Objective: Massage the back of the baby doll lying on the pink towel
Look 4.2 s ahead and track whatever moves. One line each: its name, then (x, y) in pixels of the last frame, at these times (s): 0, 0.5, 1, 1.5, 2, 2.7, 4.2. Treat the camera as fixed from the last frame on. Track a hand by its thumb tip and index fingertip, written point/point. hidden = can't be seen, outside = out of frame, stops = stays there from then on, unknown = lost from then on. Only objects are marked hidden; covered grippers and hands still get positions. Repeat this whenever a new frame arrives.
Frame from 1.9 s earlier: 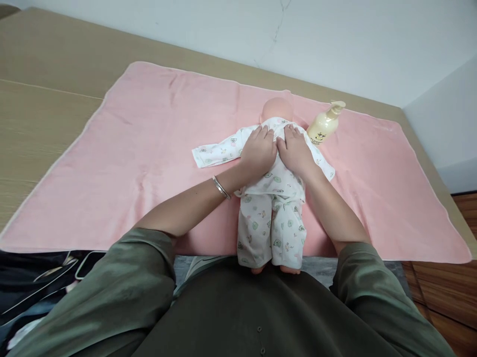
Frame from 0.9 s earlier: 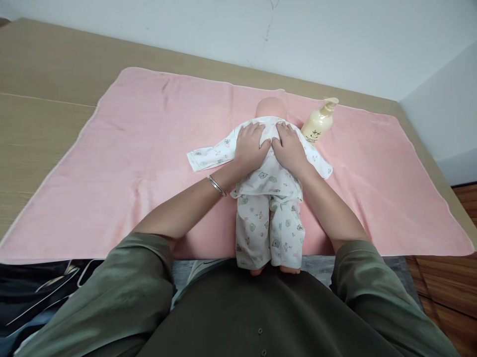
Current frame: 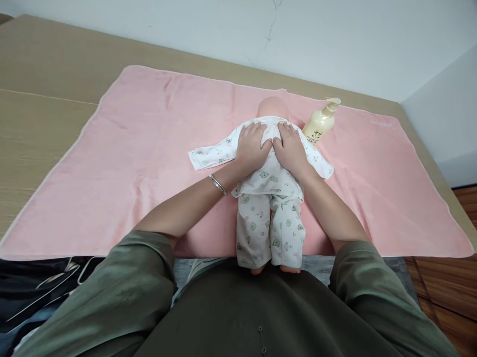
right hand: (277, 138)/(277, 124) (276, 139)/(277, 124) (277, 140)/(277, 139) (277, 144)/(279, 145) (275, 142)/(277, 135) (274, 142)/(277, 128) (272, 142)/(269, 129)

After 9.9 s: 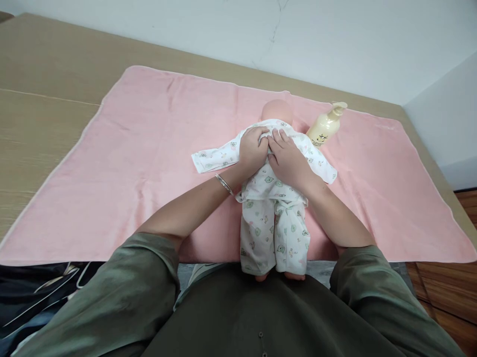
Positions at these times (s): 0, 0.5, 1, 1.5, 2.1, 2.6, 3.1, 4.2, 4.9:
left hand: (262, 139)/(271, 133) (263, 139)/(273, 131) (265, 139)/(274, 131) (271, 143)/(270, 132) (275, 144)/(270, 132) (276, 145)/(271, 140) (276, 146)/(273, 140) (273, 143)/(273, 133) (274, 142)/(274, 137)
right hand: (271, 152)/(267, 135) (272, 152)/(268, 137) (273, 153)/(268, 139) (281, 144)/(286, 132) (283, 144)/(284, 133) (283, 142)/(285, 138) (282, 140)/(281, 137) (279, 143)/(279, 131) (281, 142)/(278, 136)

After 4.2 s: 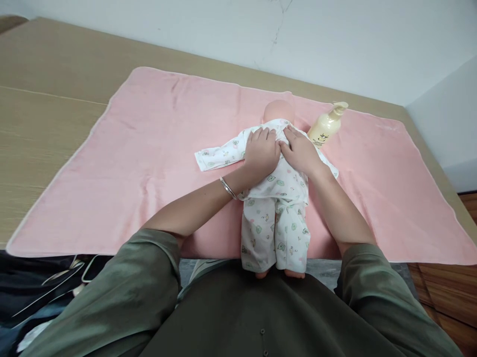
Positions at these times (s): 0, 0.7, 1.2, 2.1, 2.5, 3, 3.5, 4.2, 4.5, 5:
left hand: (274, 142)/(274, 132) (275, 141)/(275, 136) (275, 140)/(276, 134) (276, 141)/(275, 130) (274, 140)/(271, 134) (274, 142)/(269, 139) (277, 143)/(267, 143) (278, 140)/(268, 138) (278, 143)/(273, 134) (275, 144)/(273, 137)
right hand: (280, 142)/(280, 130) (282, 141)/(280, 135) (281, 141)/(279, 132) (281, 140)/(278, 128) (282, 146)/(278, 144) (283, 141)/(282, 139) (284, 140)/(286, 140) (282, 140)/(281, 136) (283, 142)/(283, 130) (285, 144)/(284, 150)

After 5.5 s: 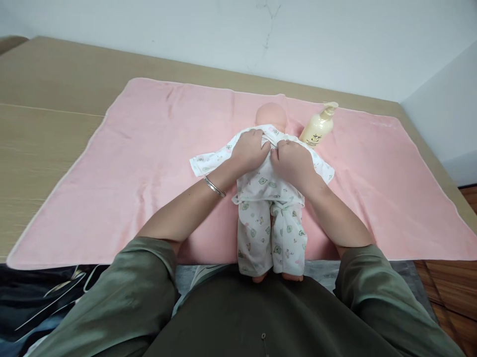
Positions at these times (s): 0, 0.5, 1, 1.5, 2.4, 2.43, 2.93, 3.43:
left hand: (265, 142)/(265, 141) (266, 145)/(267, 144) (269, 147)/(267, 144) (267, 140)/(266, 138) (268, 138)/(265, 130) (268, 138)/(265, 130) (269, 139)/(265, 130) (278, 136)/(284, 125)
right hand: (275, 148)/(278, 151) (275, 144)/(276, 140) (277, 140)/(275, 145) (275, 144)/(275, 146) (276, 142)/(273, 127) (277, 140)/(274, 124) (275, 138)/(271, 125) (280, 129)/(269, 126)

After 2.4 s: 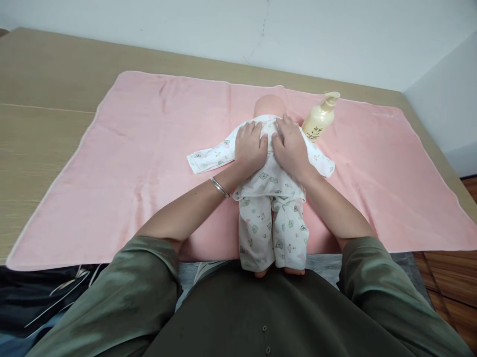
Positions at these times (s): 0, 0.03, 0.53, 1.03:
left hand: (266, 132)/(263, 124) (267, 132)/(263, 124) (268, 133)/(264, 124) (277, 130)/(283, 118)
right hand: (275, 136)/(272, 120) (276, 135)/(272, 118) (274, 132)/(269, 119) (279, 123)/(268, 120)

